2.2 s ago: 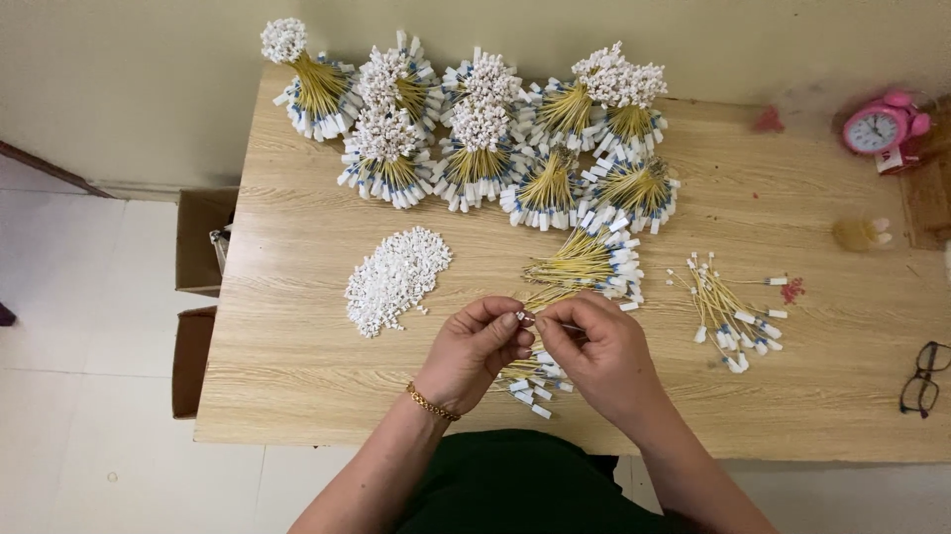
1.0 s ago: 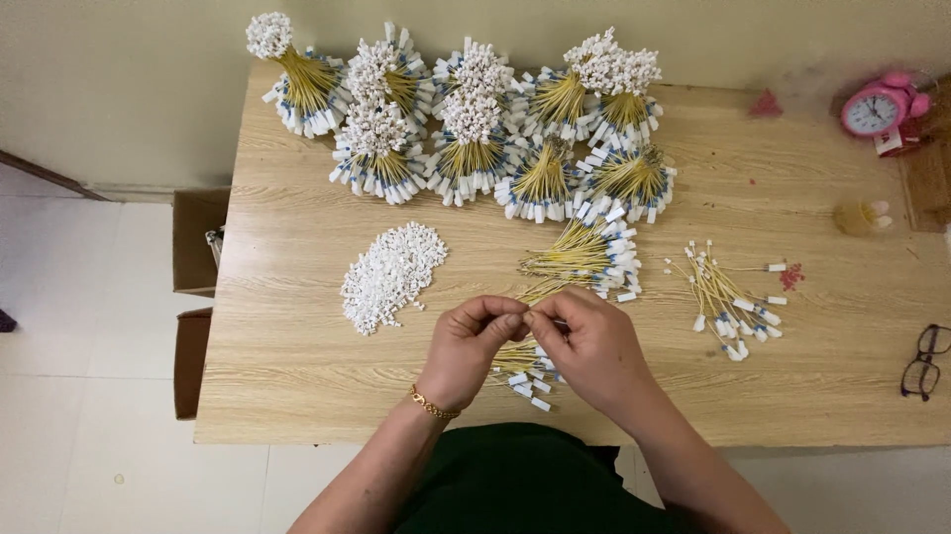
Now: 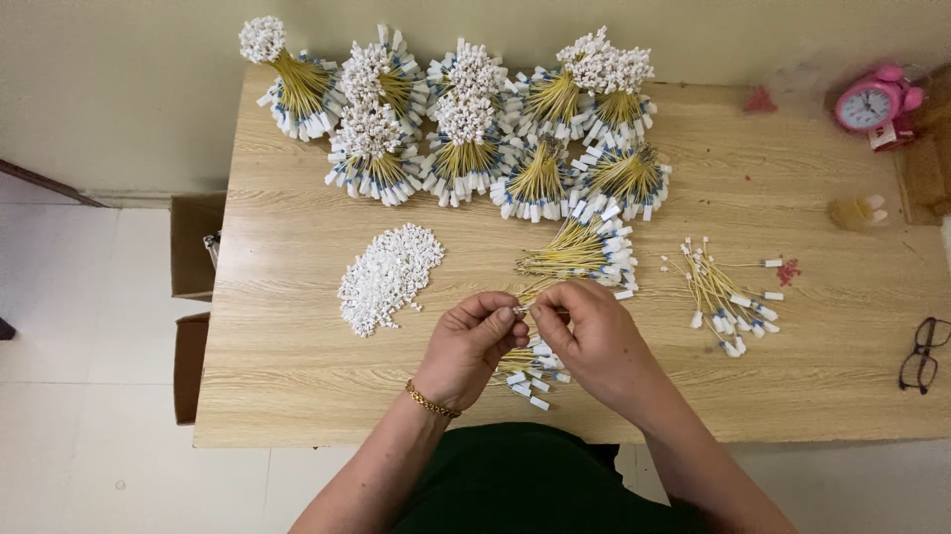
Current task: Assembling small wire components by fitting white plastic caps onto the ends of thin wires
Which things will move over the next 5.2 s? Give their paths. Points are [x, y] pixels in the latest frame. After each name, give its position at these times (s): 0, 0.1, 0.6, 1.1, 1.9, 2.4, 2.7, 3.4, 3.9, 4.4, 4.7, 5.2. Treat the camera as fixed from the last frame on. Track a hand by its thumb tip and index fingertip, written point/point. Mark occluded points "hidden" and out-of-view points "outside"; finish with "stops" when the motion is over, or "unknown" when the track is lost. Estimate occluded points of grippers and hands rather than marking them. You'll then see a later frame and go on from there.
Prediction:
yellow wire with white connector: [529, 309] [530, 309] [531, 309] [531, 309] [524, 309] [542, 332] [519, 338] hidden hidden hidden hidden hidden
yellow wire with white connector: hidden hidden hidden hidden hidden hidden hidden [596, 309] [557, 326] [518, 329] [516, 327] [502, 337]
left hand: [508, 313]/[514, 305] [509, 312]/[515, 304] [511, 313]/[515, 303] [510, 315]/[515, 304] [513, 318]/[516, 306] [494, 341]/[497, 333] [479, 344]/[482, 339] [506, 338]/[502, 304] [556, 334]/[555, 327] [511, 329]/[512, 329] [511, 335]/[511, 334] [499, 343]/[497, 342]
right hand: [535, 309]/[538, 314] [534, 308]/[539, 314] [536, 305]/[541, 313] [536, 306]/[543, 317] [531, 315]/[536, 318] [508, 333]/[514, 339] [576, 287]/[576, 297] [634, 322]/[629, 312] [586, 319]/[570, 321] [539, 317]/[530, 311] [520, 329]/[514, 330] [507, 333]/[505, 336]

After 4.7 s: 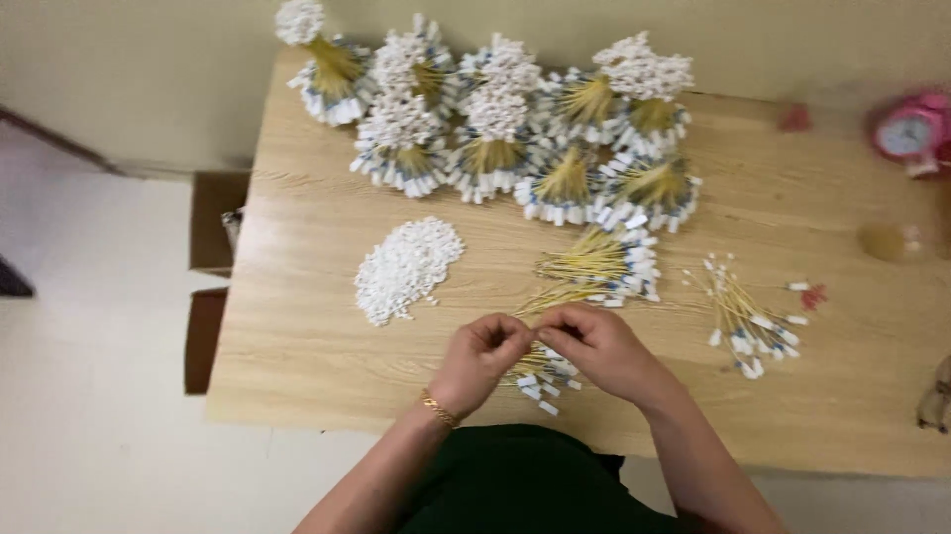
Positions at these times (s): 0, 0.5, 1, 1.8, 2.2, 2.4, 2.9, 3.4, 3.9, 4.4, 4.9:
yellow wire with white connector: [535, 329] [518, 338] [546, 304] [549, 292] [554, 287] [556, 285] [559, 288] [555, 290] [556, 293] [545, 282] [547, 284]
left hand: [529, 337]/[528, 336] [515, 344]/[512, 342] [467, 334]/[465, 320] [443, 294]/[438, 293] [520, 279]/[524, 264] [530, 281]/[535, 265] [531, 285]/[537, 275] [527, 287]/[534, 275] [530, 289]/[535, 278] [516, 281]/[522, 274] [522, 286]/[528, 278]
right hand: [540, 332]/[534, 333] [525, 335]/[522, 337] [545, 305]/[543, 307] [547, 297]/[545, 294] [556, 292]/[554, 290] [561, 291]/[557, 290] [556, 293]/[558, 299] [557, 290]/[557, 301] [554, 292]/[556, 305] [561, 278]/[547, 282] [551, 285]/[548, 290]

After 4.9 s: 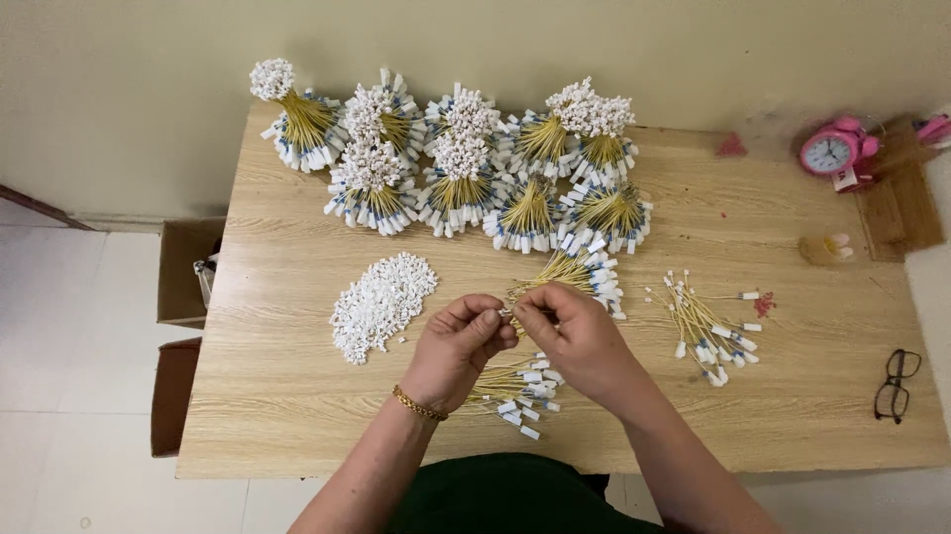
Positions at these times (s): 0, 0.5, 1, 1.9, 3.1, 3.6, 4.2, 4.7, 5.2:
yellow wire with white connector: [516, 309] [520, 308] [517, 310] [506, 364] hidden hidden hidden hidden hidden
yellow wire with white connector: hidden hidden hidden hidden [543, 321] [501, 329] [514, 325] stops
left hand: [493, 313]/[499, 305] [495, 316]/[501, 308] [495, 318]/[498, 309] [457, 378]/[459, 374] [484, 337]/[492, 337] [492, 337]/[495, 338] [423, 351]/[420, 342] [428, 342]/[424, 338] [487, 332]/[485, 319]
right hand: [518, 310]/[516, 314] [523, 301]/[528, 314] [518, 310]/[527, 319] [569, 341]/[569, 331] [611, 303]/[598, 302] [501, 329]/[496, 331] [519, 328]/[516, 328] [512, 329]/[511, 324] [515, 328]/[515, 331]

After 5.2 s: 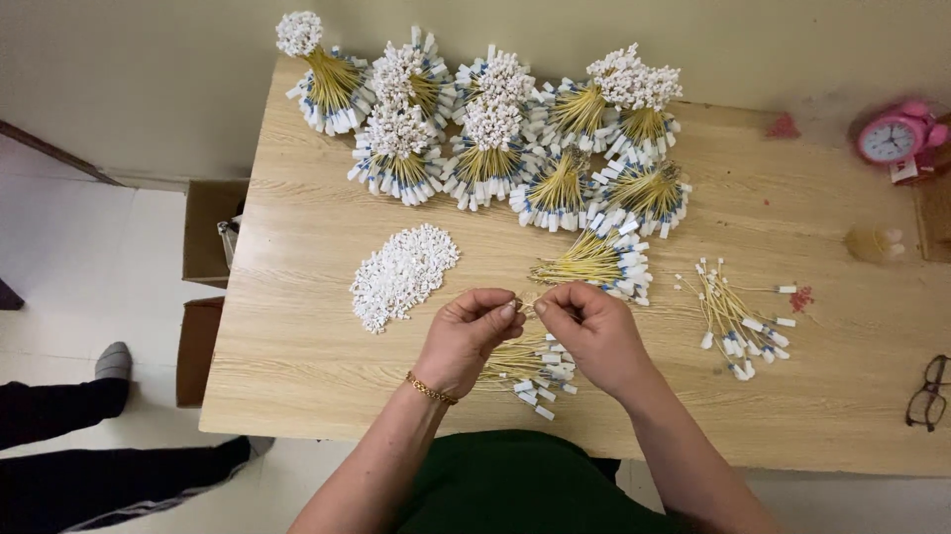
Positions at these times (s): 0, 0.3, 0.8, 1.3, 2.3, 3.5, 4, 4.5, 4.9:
yellow wire with white connector: [538, 304] [539, 307] [539, 310] [550, 308] [570, 305] [604, 314] [648, 327] [709, 364] [729, 372]
small white plastic cap: [517, 304] [517, 307] [520, 302] [528, 303] [532, 299] [558, 298] [595, 309] [644, 322] [677, 343]
left hand: [511, 311]/[509, 297] [512, 313]/[514, 299] [514, 308]/[519, 295] [521, 302]/[520, 305] [526, 305]/[529, 295] [552, 301]/[556, 292] [593, 314]/[598, 306] [637, 327]/[644, 313] [663, 347]/[668, 334]
right hand: [541, 309]/[540, 312] [541, 309]/[544, 317] [544, 313]/[545, 328] [542, 318]/[543, 311] [557, 302]/[556, 310] [581, 312]/[583, 312] [624, 336]/[617, 335] [784, 446]/[733, 423] [751, 401]/[769, 391]

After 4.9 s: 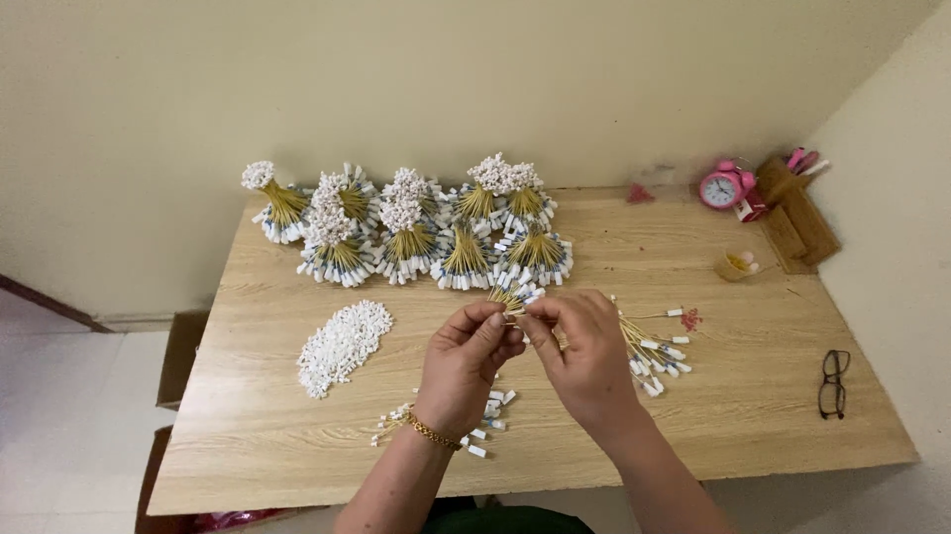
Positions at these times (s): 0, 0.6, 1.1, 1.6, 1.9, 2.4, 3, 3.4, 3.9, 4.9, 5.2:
yellow wire with white connector: [526, 317] [514, 321] [514, 327] [511, 326] [509, 327] [492, 342] [479, 361] [458, 384] hidden hidden hidden
yellow wire with white connector: hidden hidden hidden hidden hidden hidden hidden hidden [528, 341] [493, 322] [481, 347]
left hand: [496, 319]/[502, 312] [484, 324]/[488, 315] [491, 332]/[495, 324] [487, 333]/[492, 326] [488, 335]/[491, 327] [475, 346]/[479, 341] [468, 369]/[470, 364] [454, 394]/[455, 389] [436, 388]/[433, 374] [463, 345]/[465, 350] [473, 352]/[475, 354]
right hand: [521, 320]/[525, 308] [508, 320]/[515, 321] [513, 327]/[517, 334] [512, 326]/[518, 332] [511, 326]/[517, 333] [493, 336]/[497, 343] [478, 356]/[482, 363] [490, 370]/[489, 366] [544, 350]/[553, 340] [524, 334]/[535, 312] [483, 347]/[476, 342]

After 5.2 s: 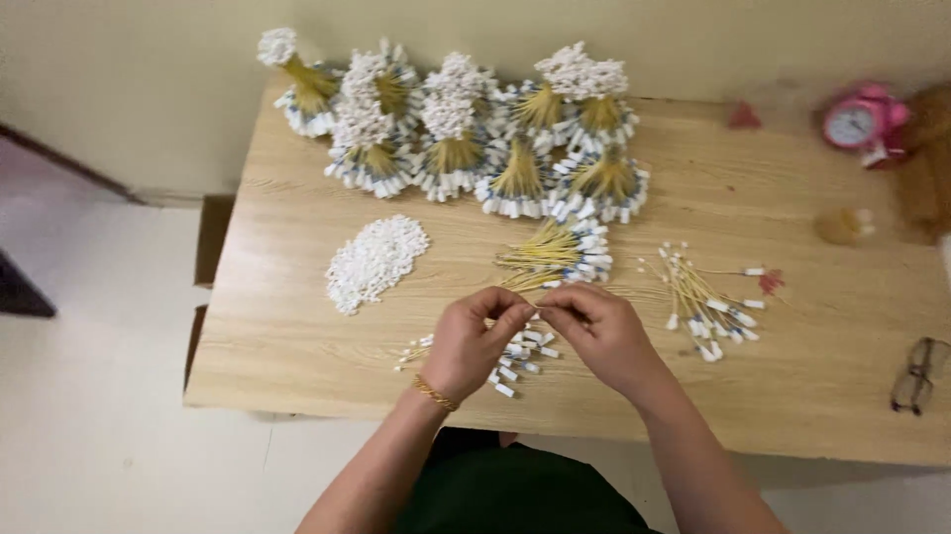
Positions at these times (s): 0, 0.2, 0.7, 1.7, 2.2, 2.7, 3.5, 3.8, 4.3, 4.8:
yellow wire with white connector: [538, 307] [522, 309] [541, 278] [573, 252] [576, 271] [574, 282] [528, 284] [561, 275] [552, 273] [542, 277]
small white plastic cap: hidden hidden hidden [525, 246] [532, 267] [528, 279] [517, 267] [518, 268] [514, 271] hidden
left hand: [527, 309]/[528, 311] [513, 312]/[514, 316] [431, 253]/[428, 242] [518, 249]/[523, 240] [525, 265]/[532, 257] [520, 275]/[528, 269] [508, 268]/[519, 262] [507, 267]/[516, 261] [505, 270]/[515, 262] [500, 277]/[507, 269]
right hand: [542, 310]/[534, 302] [522, 315]/[522, 309] [539, 283]/[539, 282] [548, 253]/[552, 248] [552, 268]/[556, 263] [548, 271]/[550, 280] [535, 280]/[533, 278] [542, 268]/[545, 267] [537, 260]/[541, 271] [526, 267]/[531, 274]

